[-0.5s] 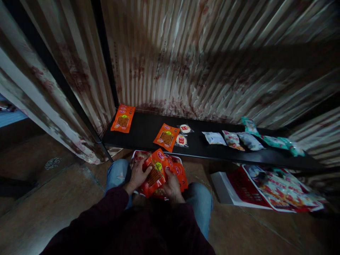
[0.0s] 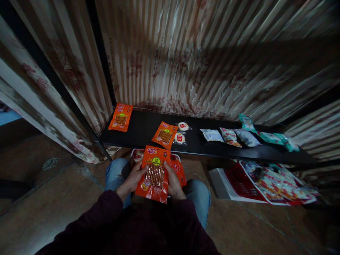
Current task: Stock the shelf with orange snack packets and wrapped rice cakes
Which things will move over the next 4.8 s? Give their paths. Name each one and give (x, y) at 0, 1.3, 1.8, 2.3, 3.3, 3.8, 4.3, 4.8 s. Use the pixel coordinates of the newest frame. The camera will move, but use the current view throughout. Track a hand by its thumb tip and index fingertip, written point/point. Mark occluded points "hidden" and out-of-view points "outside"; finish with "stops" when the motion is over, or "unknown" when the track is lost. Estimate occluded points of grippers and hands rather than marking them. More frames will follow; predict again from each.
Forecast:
orange snack packet: (154, 174) (148, 168) (143, 163) (133, 162) (133, 162) (136, 155) (139, 155) (136, 149)
left hand: (151, 167)/(151, 162) (141, 165)/(140, 161) (138, 160)/(138, 156) (125, 155)/(138, 153) unknown

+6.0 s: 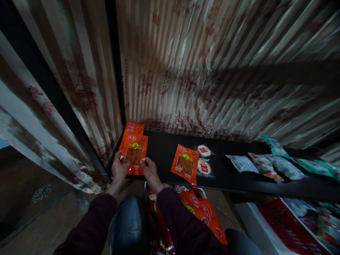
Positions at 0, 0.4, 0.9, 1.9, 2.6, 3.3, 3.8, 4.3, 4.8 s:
orange snack packet: (133, 154) (132, 147) (131, 146) (132, 146) (132, 148) (130, 148) stops
right hand: (140, 161)/(139, 162) (138, 153)/(136, 152) (138, 152)/(137, 150) (141, 140)/(143, 137) (139, 141)/(140, 138) (139, 140)/(140, 137) (139, 160)/(137, 154) unknown

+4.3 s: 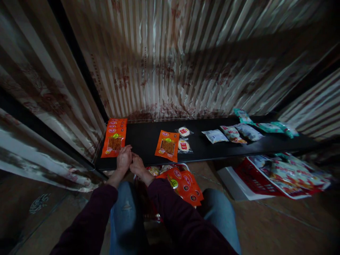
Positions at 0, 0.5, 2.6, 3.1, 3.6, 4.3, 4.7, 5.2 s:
orange snack packet: (174, 183) (174, 183) (161, 199) (163, 196) (168, 191) (167, 191) (157, 183) (155, 194)
left hand: (129, 151)/(131, 148) (149, 184)/(153, 178) unknown

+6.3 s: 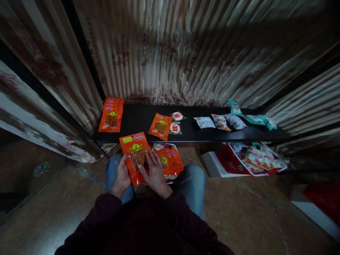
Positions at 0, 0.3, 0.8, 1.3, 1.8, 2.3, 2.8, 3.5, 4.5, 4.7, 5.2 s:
orange snack packet: (137, 158) (133, 155) (134, 148) (129, 144) (124, 145) (116, 142) (112, 134) (111, 125) stops
left hand: (128, 154)/(137, 151) (124, 155)/(130, 153) (132, 156)/(130, 146) (127, 152)/(124, 142) (121, 153)/(117, 145) (111, 148)/(107, 142) (107, 139)/(105, 133) (105, 129)/(104, 123) (117, 123)/(111, 117) stops
right hand: (140, 166)/(146, 153) (131, 167)/(140, 151) (126, 161)/(125, 151) (130, 148)/(125, 150) (127, 148)/(122, 148) (121, 144)/(119, 144) (118, 141)/(116, 138) (119, 133)/(116, 130) (122, 127)/(123, 123) (122, 122)/(124, 117) (120, 116)/(122, 113)

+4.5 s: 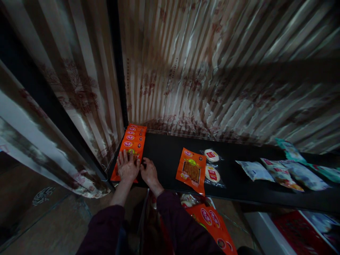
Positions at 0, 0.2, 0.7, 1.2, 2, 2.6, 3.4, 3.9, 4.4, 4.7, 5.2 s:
left hand: (137, 159)/(131, 151) (137, 161)/(132, 151) (135, 161)/(130, 151) (136, 161)/(130, 152) (138, 155)/(132, 147) (136, 153)/(130, 144) stops
right hand: (143, 166)/(143, 158) (143, 157)/(145, 151) (141, 149)/(143, 145) (140, 149)/(143, 143) (137, 143)/(141, 135) (136, 141)/(141, 134) (140, 141)/(140, 140) (141, 141)/(141, 139) (140, 142)/(140, 141) (140, 142)/(140, 138) (140, 141)/(140, 137)

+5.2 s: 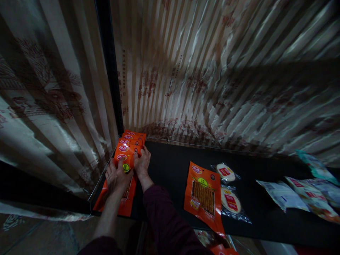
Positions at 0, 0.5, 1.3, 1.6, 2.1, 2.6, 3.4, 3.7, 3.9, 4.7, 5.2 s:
left hand: (130, 169)/(123, 158) (130, 169)/(122, 158) (133, 164)/(121, 155) (129, 159)/(119, 153) (125, 158)/(118, 151) (126, 162)/(119, 154) (131, 163)/(125, 155) (129, 160)/(124, 152) (128, 159)/(124, 152) (129, 159)/(123, 151) (129, 163)/(124, 155)
right hand: (137, 154)/(137, 149) (137, 153)/(137, 150) (140, 153)/(139, 152) (140, 153)/(145, 146) (138, 156)/(147, 149) (138, 161)/(145, 156) (144, 154)/(145, 151) (147, 150)/(147, 148) (146, 148)/(147, 145) (145, 149)/(146, 147) (143, 157)/(145, 153)

